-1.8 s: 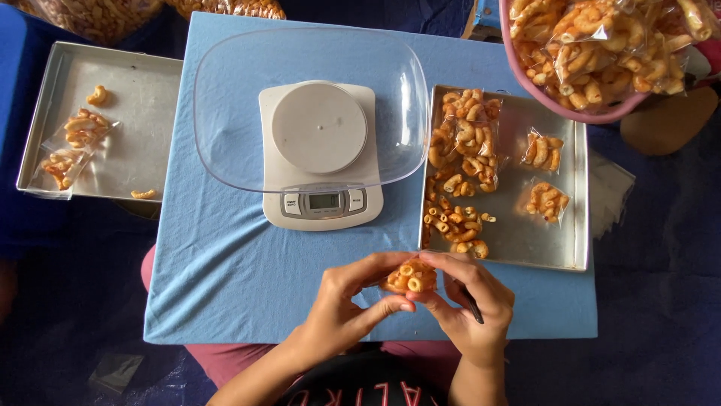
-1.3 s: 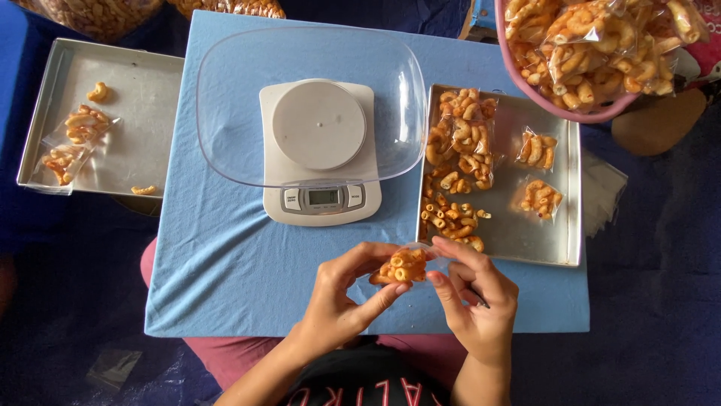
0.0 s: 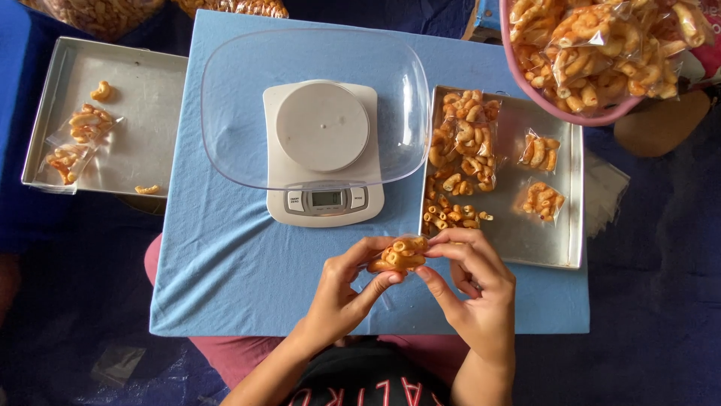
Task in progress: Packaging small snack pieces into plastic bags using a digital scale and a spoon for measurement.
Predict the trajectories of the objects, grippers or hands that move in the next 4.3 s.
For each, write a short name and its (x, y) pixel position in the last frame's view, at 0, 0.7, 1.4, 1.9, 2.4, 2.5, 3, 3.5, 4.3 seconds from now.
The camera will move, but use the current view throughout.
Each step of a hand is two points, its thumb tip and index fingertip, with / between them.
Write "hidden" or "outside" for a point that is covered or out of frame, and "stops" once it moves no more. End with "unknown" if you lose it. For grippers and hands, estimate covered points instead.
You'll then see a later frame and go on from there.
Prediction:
black plastic spoon: (478, 285) (513, 286) (500, 269) (490, 264) (481, 266) (481, 268) (492, 280) (534, 253) (480, 240)
right hand: (417, 272)/(427, 255) (450, 270)/(463, 250) (461, 272)/(443, 248) (455, 271)/(432, 239) (441, 273)/(424, 252) (431, 267)/(419, 250) (450, 265)/(438, 251) (577, 275)/(548, 235) (532, 228)/(504, 235)

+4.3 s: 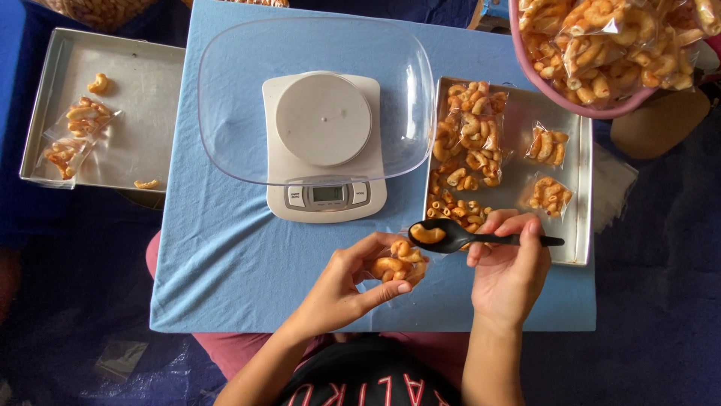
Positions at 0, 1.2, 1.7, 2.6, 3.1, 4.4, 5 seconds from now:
small clear plastic bag of macaroni snacks: (400, 264) (405, 284) (405, 288) (400, 265) (393, 263) (387, 260) (390, 267)
black plastic spoon: (482, 238) (486, 264) (477, 250) (536, 261) (543, 252) (543, 219) (521, 210)
curved orange macaroni piece: (427, 233) (397, 264) (410, 258) hidden hidden hidden hidden
left hand: (409, 291)/(410, 249) (410, 301)/(414, 279) (411, 304)/(410, 290) (405, 291)/(415, 251) (401, 284)/(410, 254) (390, 271)/(399, 243) (397, 279)/(403, 251)
right hand: (535, 226)/(506, 234) (548, 272)/(515, 264) (524, 230)/(505, 242) (599, 294)/(581, 272) (599, 275)/(594, 262) (572, 214)/(594, 221) (553, 204)/(567, 201)

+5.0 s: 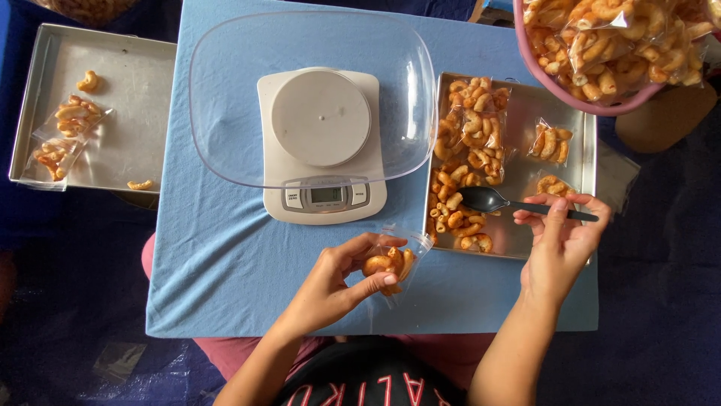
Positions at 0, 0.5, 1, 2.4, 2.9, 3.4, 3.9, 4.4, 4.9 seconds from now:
small clear plastic bag of macaroni snacks: (390, 266) (390, 265) (400, 276) (397, 279) (399, 281) (400, 282) (408, 287) stops
black plastic spoon: (524, 206) (524, 205) (490, 257) (502, 308) (512, 288) (487, 277) (504, 260) (508, 272) (508, 300)
short pale macaroni piece: (454, 201) (464, 194) (415, 254) (393, 269) (397, 276) (398, 277) (403, 273) (400, 278) (398, 279)
left hand: (396, 279)/(403, 249) (398, 281)/(404, 250) (405, 292)/(409, 257) (401, 294)/(390, 266) (401, 297)/(400, 274) (403, 306)/(406, 277) (405, 298)/(412, 273) (405, 302)/(414, 269) (405, 300)/(415, 268)
right hand: (557, 200)/(571, 197) (560, 202)/(569, 195) (536, 247)/(558, 237) (552, 347)/(585, 330) (584, 305)/(595, 283) (546, 277)/(546, 255) (573, 258)/(576, 235) (575, 284)/(589, 263) (579, 336)/(596, 308)

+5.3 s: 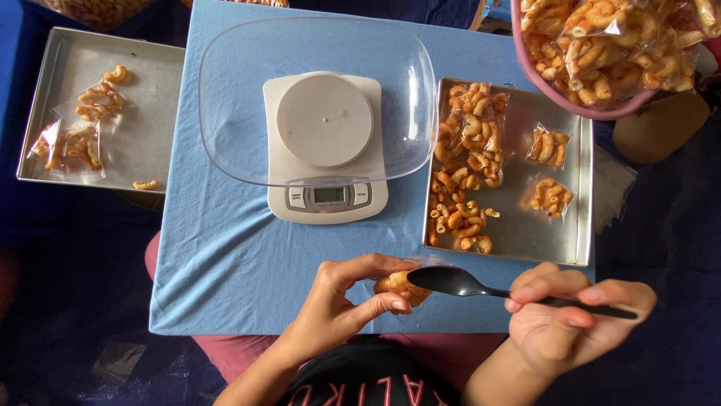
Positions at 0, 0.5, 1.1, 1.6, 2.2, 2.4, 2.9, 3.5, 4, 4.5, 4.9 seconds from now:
small clear plastic bag of macaroni snacks: (402, 288) (394, 289) (395, 276) (404, 291) (413, 290) (411, 292) (411, 288) (411, 296) (406, 299) (412, 300) (413, 296)
black plastic spoon: (510, 294) (494, 292) (566, 302) (461, 294) (477, 286) (477, 288) (481, 284) (477, 293) (479, 296) (496, 296) (493, 285)
left hand: (410, 308)/(417, 269) (404, 301)/(411, 277) (397, 292)/(393, 279) (406, 301)/(404, 295) (406, 295)/(412, 278) (404, 293)/(408, 280) (410, 311)/(401, 241) (401, 301)/(401, 285) (390, 298)/(389, 290) (395, 291)/(380, 296) (383, 278)/(384, 267)
right hand: (582, 324)/(596, 295) (552, 310)/(568, 284) (647, 320)/(608, 307) (399, 310)/(412, 275) (420, 297)/(428, 280) (418, 296)/(422, 282) (420, 294)/(425, 272) (418, 301)/(421, 285) (419, 305)/(423, 291) (429, 301)/(434, 285) (430, 294)/(434, 281)

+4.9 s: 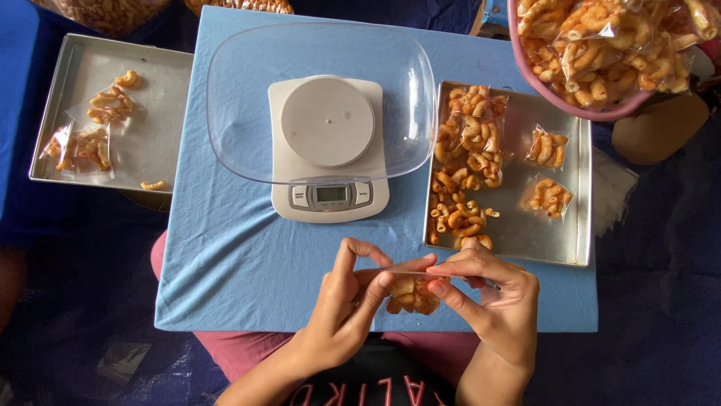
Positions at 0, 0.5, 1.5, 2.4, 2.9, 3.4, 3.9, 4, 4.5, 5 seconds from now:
small clear plastic bag of macaroni snacks: (412, 293) (412, 297) (401, 284) (400, 286) (399, 284) (382, 259) (384, 257) (383, 256) (380, 256) (383, 264)
black plastic spoon: (491, 283) (483, 286) (471, 293) (472, 278) (505, 273) (457, 310) (453, 305) (451, 308) (432, 330) (469, 327)
thin clear adhesive backing strip: hidden hidden hidden (414, 280) (447, 273) (376, 338) (376, 320) hidden hidden hidden
left hand: (383, 274)/(383, 264) (411, 292)/(426, 290) (411, 291)/(418, 277) (409, 295)/(418, 284) (401, 294)/(413, 278) (377, 256)/(388, 237) (378, 251)/(389, 240) (378, 251)/(387, 238) (375, 247)/(384, 235) (377, 257)/(387, 244)
right hand: (430, 292)/(433, 279) (425, 297)/(427, 280) (417, 280)/(414, 265) (422, 268)/(427, 269) (463, 255)/(471, 260) (392, 331)/(397, 330) (401, 327)/(393, 327) (404, 333)/(404, 339) (376, 361)/(366, 340) (405, 318)/(408, 292)

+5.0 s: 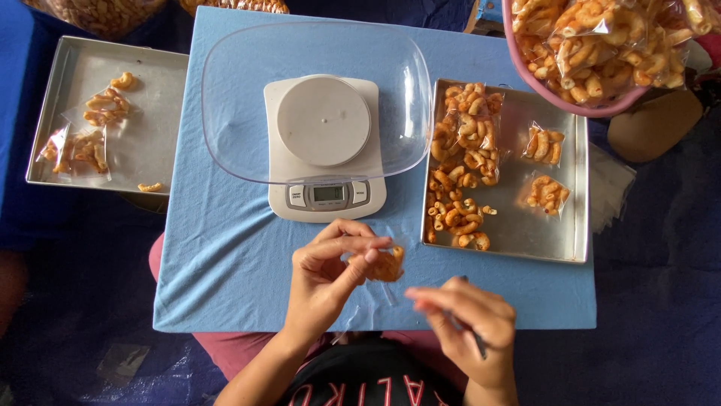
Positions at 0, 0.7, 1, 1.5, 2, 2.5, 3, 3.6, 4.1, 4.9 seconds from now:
small clear plastic bag of macaroni snacks: (383, 264) (401, 295) (411, 291) (410, 295) (410, 295) (411, 307) (418, 323) (418, 294) (423, 290) (420, 298)
black plastic spoon: (469, 326) (490, 302) (496, 298) (493, 293) (486, 285) (499, 297) (505, 316) (490, 314) (489, 302) (490, 291)
left hand: (377, 257)/(386, 244) (410, 299)/(415, 270) (405, 302)/(406, 280) (395, 285)/(401, 279) (396, 282)/(399, 279) (387, 301)/(416, 280) (370, 335)/(408, 334) (404, 332)/(408, 309) (411, 322)/(412, 308) (394, 311)/(415, 291)
right hand: (405, 317)/(408, 291) (426, 293)/(432, 288) (434, 285)/(443, 280) (436, 286)/(443, 266) (427, 285)/(428, 271) (436, 296)/(439, 288) (462, 323)/(450, 325) (425, 317)/(439, 295) (421, 302)/(453, 284) (449, 293)/(439, 272)

